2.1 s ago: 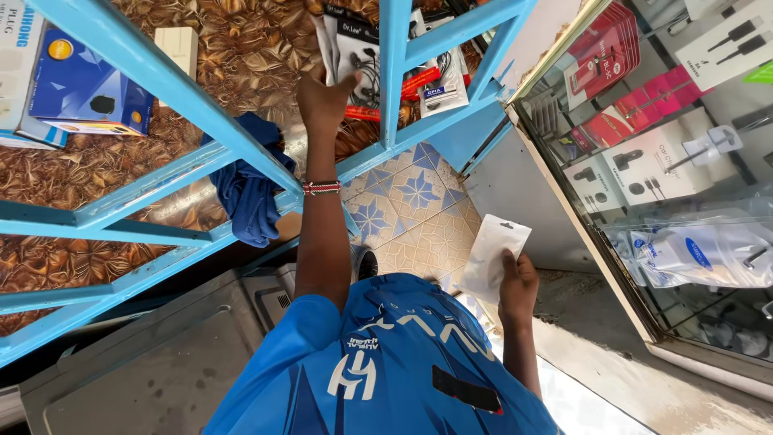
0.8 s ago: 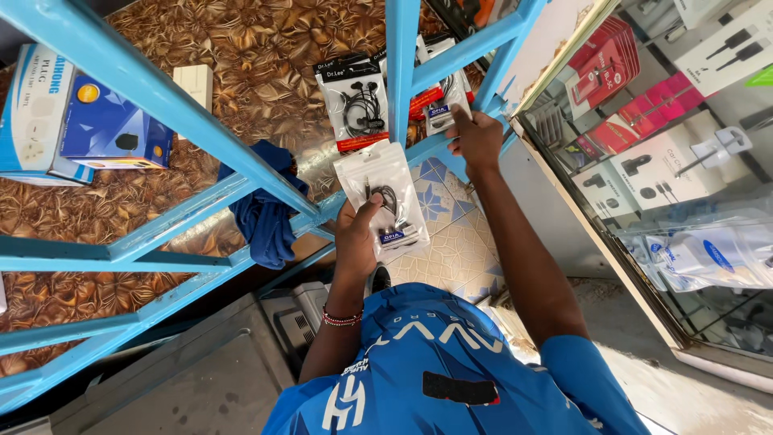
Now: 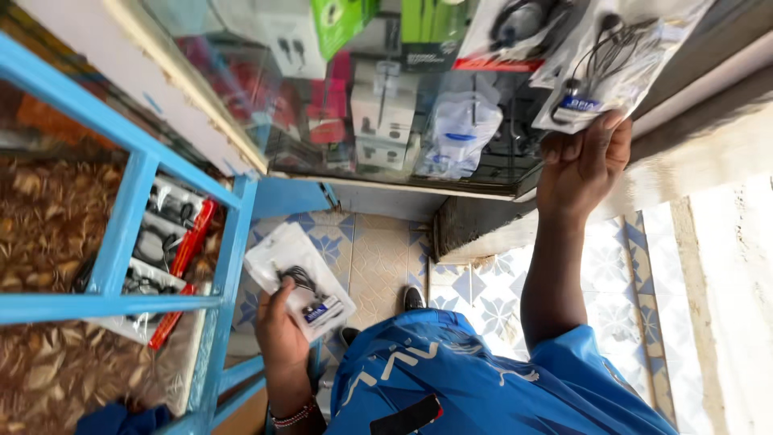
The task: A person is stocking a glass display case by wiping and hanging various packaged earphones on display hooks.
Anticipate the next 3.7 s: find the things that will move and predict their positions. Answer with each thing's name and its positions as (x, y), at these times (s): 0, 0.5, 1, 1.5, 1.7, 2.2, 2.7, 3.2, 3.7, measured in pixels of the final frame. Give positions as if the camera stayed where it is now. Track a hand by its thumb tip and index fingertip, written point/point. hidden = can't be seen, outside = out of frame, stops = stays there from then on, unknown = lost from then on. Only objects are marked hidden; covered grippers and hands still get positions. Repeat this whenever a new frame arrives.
white OFIA earphone packet: (301, 280) (340, 272) (378, 238) (628, 65) (631, 67) (608, 60) (608, 60) hidden hidden
white OFIA earphone packet: hidden hidden (316, 253) (340, 266) (333, 266) (336, 263) (507, 139) (610, 77) (610, 62)
left hand: (289, 292)/(283, 274) (330, 280)/(321, 258) (339, 272)/(336, 264) (341, 276)/(331, 257) (334, 274)/(325, 258) (334, 274)/(323, 255) (337, 272)/(368, 249) (342, 277)/(364, 262) (346, 277)/(365, 263)
right hand: (612, 127)/(593, 145) (607, 136)/(589, 140) (399, 283)/(389, 283) (592, 126)/(569, 163) (595, 130)/(577, 158) (573, 144)/(521, 151) (485, 198)/(463, 215) (606, 129)/(568, 169) (535, 153)/(526, 138)

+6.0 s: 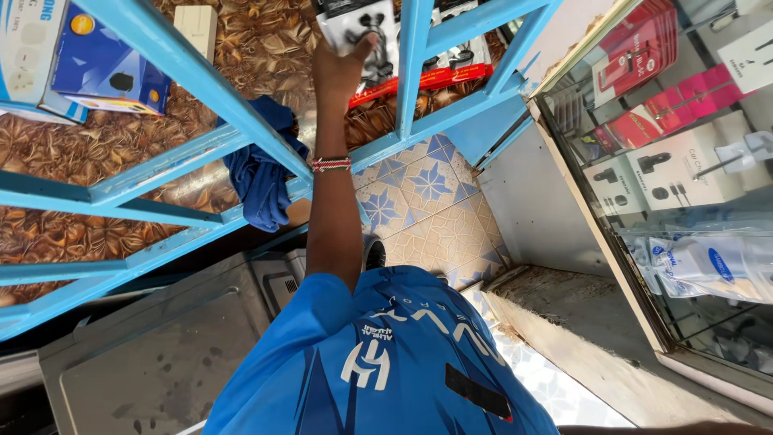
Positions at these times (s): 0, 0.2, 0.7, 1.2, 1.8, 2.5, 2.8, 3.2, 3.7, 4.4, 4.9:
bunch of red-edged Dr.Lee earphone packets: (364, 48) (377, 39) (398, 43) (393, 42) (417, 56) (503, 218) (516, 274) (492, 292) (495, 272) (488, 261) (502, 243)
red-edged Dr.Lee earphone packet: hidden hidden hidden hidden hidden hidden (551, 293) outside outside outside outside
left hand: (377, 47)/(363, 44) (388, 24)/(353, 34) (416, 25)/(414, 36) (407, 27)/(361, 34) (410, 36)/(409, 50) (487, 235)/(493, 196) (499, 254)/(511, 272) (473, 282)/(492, 292) (470, 264)/(491, 267) (466, 252)/(486, 251) (470, 239)/(489, 240)
right hand: outside/(740, 386) (716, 327)/(696, 311) (425, 70)/(441, 47) (436, 84)/(448, 73) (414, 68)/(429, 58) (489, 233)/(547, 219) (542, 298)/(544, 265) (763, 417)/(721, 406) outside outside (527, 290)/(516, 284)

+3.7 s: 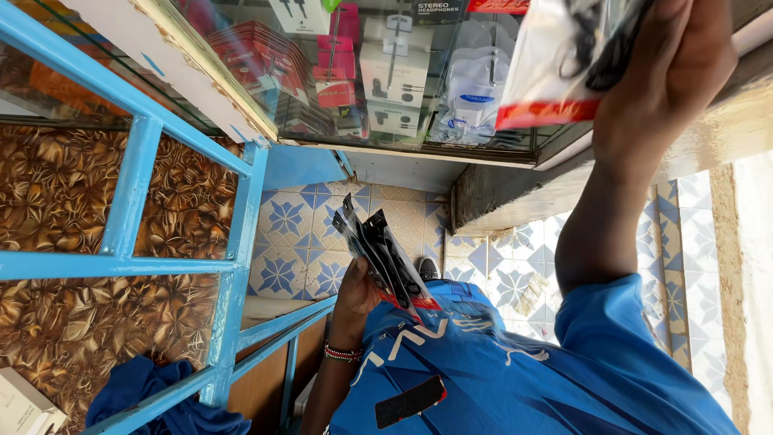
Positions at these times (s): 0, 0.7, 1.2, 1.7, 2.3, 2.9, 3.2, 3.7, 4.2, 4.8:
bunch of red-edged Dr.Lee earphone packets: (379, 256) (374, 252) (355, 239) (351, 248) (355, 255) (359, 253) (360, 253) (356, 256) (374, 250) (368, 248)
red-edged Dr.Lee earphone packet: (570, 58) (560, 16) outside outside outside outside outside hidden hidden hidden
red-edged Dr.Lee earphone packet: hidden hidden (383, 230) (381, 229) (564, 23) (575, 16) (583, 21) outside outside hidden
red-edged Dr.Lee earphone packet: hidden hidden hidden hidden (376, 233) (387, 233) (387, 233) (381, 229) (403, 205) (551, 6)
left hand: (367, 269)/(383, 251) (359, 263)/(373, 242) (352, 252)/(365, 235) (360, 264)/(372, 240) (357, 274)/(371, 246) (362, 272)/(370, 244) (363, 272)/(372, 243) (364, 259)/(373, 252) (381, 260)/(388, 239) (368, 268)/(371, 237)
right hand: (681, 6)/(652, 49) outside (400, 247)/(394, 249) (415, 243)/(409, 239) outside/(634, 70) outside/(690, 44) outside/(697, 46) (504, 174)/(487, 179) (424, 217)/(447, 243) outside/(661, 24)

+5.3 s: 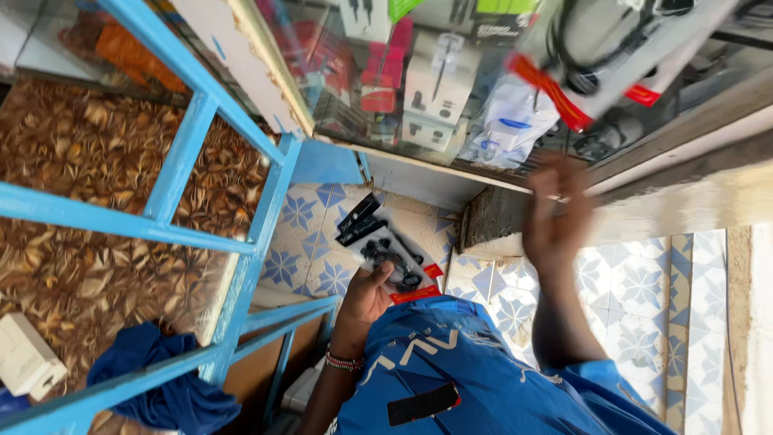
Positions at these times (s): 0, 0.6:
bunch of red-edged Dr.Lee earphone packets: (389, 256) (397, 243)
left hand: (394, 270)/(400, 250) (376, 253)/(394, 255)
right hand: (547, 185)/(537, 183) (416, 257)/(419, 245)

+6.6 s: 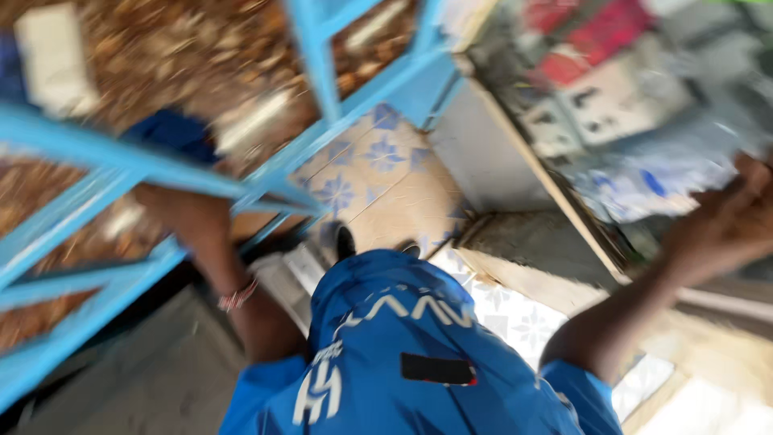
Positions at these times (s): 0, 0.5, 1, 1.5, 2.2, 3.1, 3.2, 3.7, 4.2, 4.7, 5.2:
dark blue cloth: (172, 143) (203, 237) (310, 207) (370, 190) (372, 188) (451, 204) (452, 186) (452, 170) (489, 205) (524, 218) (459, 203)
green Oraimo headphone box: hidden outside outside outside (672, 256) (494, 213) (531, 212) (471, 183) (436, 188) (421, 169) (410, 157)
left hand: (222, 162)/(157, 146) (9, 354)/(125, 306) unknown
right hand: (756, 179)/(753, 161) outside outside outside (671, 276)/(720, 267) (514, 243)/(520, 213) (538, 230)/(559, 200) (506, 209)/(496, 170) (458, 220)/(486, 198) (528, 248)/(557, 205) (443, 230)/(471, 197)

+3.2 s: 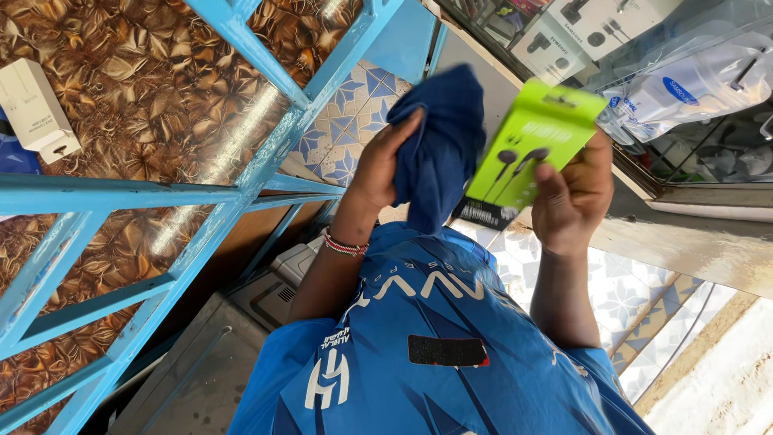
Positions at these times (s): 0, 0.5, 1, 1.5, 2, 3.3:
dark blue cloth: (437, 143) (431, 126) (480, 157) (516, 165) (449, 160) (456, 156)
green Oraimo headphone box: (529, 155) (458, 136) (425, 148) (406, 130) (392, 119) (294, 5)
left hand: (425, 126)/(440, 116) (465, 153)/(463, 152) (418, 145)/(439, 139) (389, 113)/(422, 83) (359, 89)/(396, 62) (460, 174)/(453, 142)
right hand: (537, 175)/(557, 135) (494, 159)/(478, 116) (449, 179)/(477, 149) (523, 197)/(552, 143) (437, 192)/(462, 150) (478, 196)/(509, 118)

